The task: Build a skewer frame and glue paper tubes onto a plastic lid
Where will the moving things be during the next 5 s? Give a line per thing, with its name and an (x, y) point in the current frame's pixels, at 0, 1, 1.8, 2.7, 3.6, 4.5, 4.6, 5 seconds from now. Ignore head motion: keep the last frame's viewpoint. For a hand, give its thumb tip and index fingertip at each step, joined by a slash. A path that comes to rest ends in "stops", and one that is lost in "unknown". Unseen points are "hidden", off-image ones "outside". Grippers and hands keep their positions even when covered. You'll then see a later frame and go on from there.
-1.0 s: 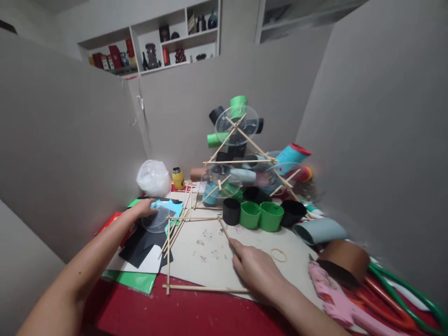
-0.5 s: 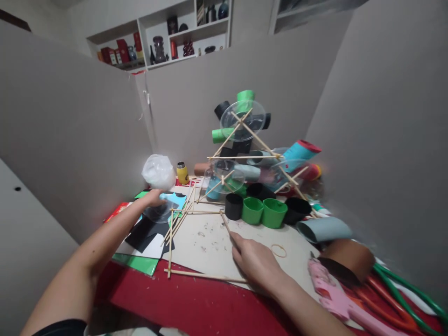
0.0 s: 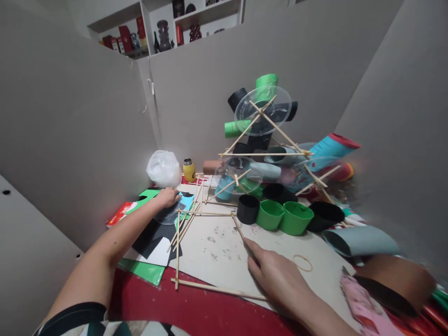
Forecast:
clear plastic lid: (165, 213) (165, 215) (163, 224) (153, 193) (141, 183) stops

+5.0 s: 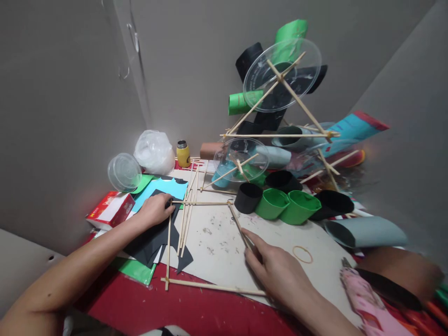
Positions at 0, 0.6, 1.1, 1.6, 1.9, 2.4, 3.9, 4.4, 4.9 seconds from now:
square skewer frame: (209, 245) (209, 250) (207, 248) (204, 248) (205, 247) (205, 247) (207, 253) stops
pair of wooden skewers: (187, 215) (187, 215) (187, 215) (187, 215) (187, 215) (187, 215) (187, 215) (195, 212) (189, 201)
pair of wooden skewers: hidden hidden hidden hidden hidden hidden (185, 213) (187, 211) (185, 201)
left hand: (172, 206)/(171, 204) (173, 208)/(172, 207) (166, 205)/(165, 205) (212, 204)/(211, 202) (221, 202)/(222, 205) (223, 201)/(221, 208) (196, 191)/(185, 192) (193, 200)/(189, 198) (192, 194)/(188, 192)

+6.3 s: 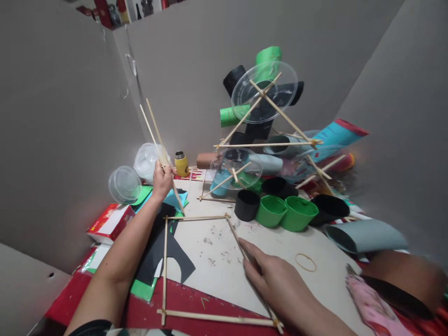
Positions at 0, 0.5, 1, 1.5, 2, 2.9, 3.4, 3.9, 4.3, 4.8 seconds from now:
square skewer frame: (208, 267) (202, 257) stops
pair of wooden skewers: (162, 161) hidden hidden hidden hidden hidden hidden hidden hidden (312, 296)
pair of wooden skewers: (164, 157) (199, 189) (325, 259) (307, 275) (296, 275) (360, 280) (335, 269) (346, 267) (319, 261) (291, 261)
single wooden skewer: hidden hidden hidden (226, 323) (263, 283) (156, 233) (161, 223) (162, 210) (168, 214) (157, 205)
left hand: (170, 165)/(170, 166) (202, 191)/(201, 196) (266, 316)/(248, 310) (242, 213)/(236, 221) (266, 206)/(258, 220) (169, 230)/(163, 225) (172, 221)/(168, 214) (172, 211)/(169, 204) (173, 216)/(172, 213) (165, 209)/(163, 207)

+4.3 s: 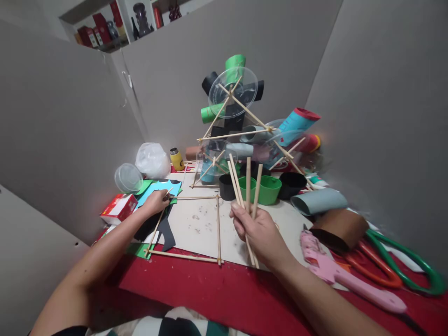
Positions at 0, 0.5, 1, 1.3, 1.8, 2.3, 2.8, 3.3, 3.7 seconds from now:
pair of wooden skewers: (242, 210) (238, 219) (235, 217) (226, 222) (207, 214) (191, 224) (206, 248) (194, 238) (194, 237)
pair of wooden skewers: (252, 207) (242, 214) (239, 214) (229, 219) (227, 228) (233, 220) (232, 218) (235, 217) (229, 209)
single wooden skewer: (165, 198) (155, 192) (150, 184) (149, 195) stops
left hand: (170, 201)/(169, 199) (163, 196)/(162, 195) (161, 184)/(158, 179) (205, 193)/(209, 195) (204, 189)/(207, 199) (201, 199)/(210, 215) (220, 218)/(228, 239) (205, 206)/(209, 221) (203, 204)/(205, 213)
right hand: (231, 202)/(231, 217) (226, 209)/(231, 226) (224, 208)/(225, 225) (216, 211)/(216, 228) (219, 211)/(214, 227) (222, 208)/(219, 217) (218, 211)/(217, 220) (232, 201)/(223, 207) (229, 210)/(224, 209)

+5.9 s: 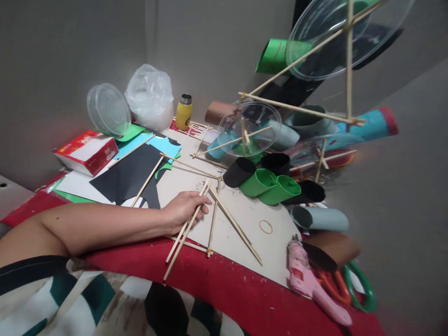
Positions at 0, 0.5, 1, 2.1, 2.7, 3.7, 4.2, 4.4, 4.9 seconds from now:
pair of wooden skewers: (188, 225) (190, 219) (205, 193) (222, 211) (224, 217) (223, 210) (223, 212) (221, 211) (226, 194)
left hand: (209, 200)/(211, 203) (202, 191)/(206, 192) (212, 186)/(216, 189) (229, 209)/(232, 206) (229, 218)/(234, 208) (230, 211)/(228, 214) (230, 214)/(227, 213) (229, 210)/(224, 213) (235, 199)/(235, 200)

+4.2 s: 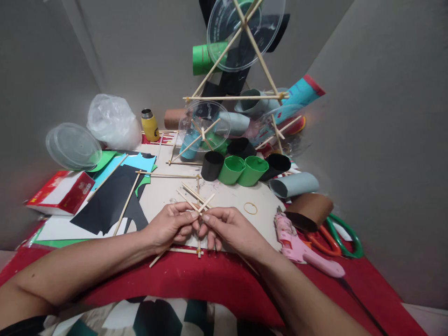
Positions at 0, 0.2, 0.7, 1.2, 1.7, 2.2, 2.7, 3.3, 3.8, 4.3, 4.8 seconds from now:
pair of wooden skewers: (198, 214) (196, 214) (192, 198) (189, 193) (188, 192) (187, 191) (183, 186) (194, 215) (194, 215) (194, 212) (195, 207)
pink hot glue gun: (298, 246) (298, 246) (298, 246) (298, 246) (298, 246) (298, 246) (298, 246) (289, 243) (387, 263) (242, 220) (247, 223)
left hand: (202, 214)/(203, 214) (200, 211)/(200, 214) (196, 201)/(199, 201) (191, 195)/(196, 193) (191, 194)/(198, 190) (190, 194)/(195, 190) (189, 188)/(188, 191) (200, 212)/(203, 214) (199, 214)/(202, 217) (199, 215)/(200, 218) (199, 203)/(203, 221)
right hand: (199, 216)/(199, 233) (200, 217)/(197, 229) (208, 217)/(208, 228) (204, 213)/(201, 220) (203, 211)/(201, 218) (202, 211)/(200, 218) (230, 227)/(221, 213) (307, 260)/(294, 237) (330, 266)/(306, 239) (224, 227)/(210, 211) (230, 229)/(213, 214)

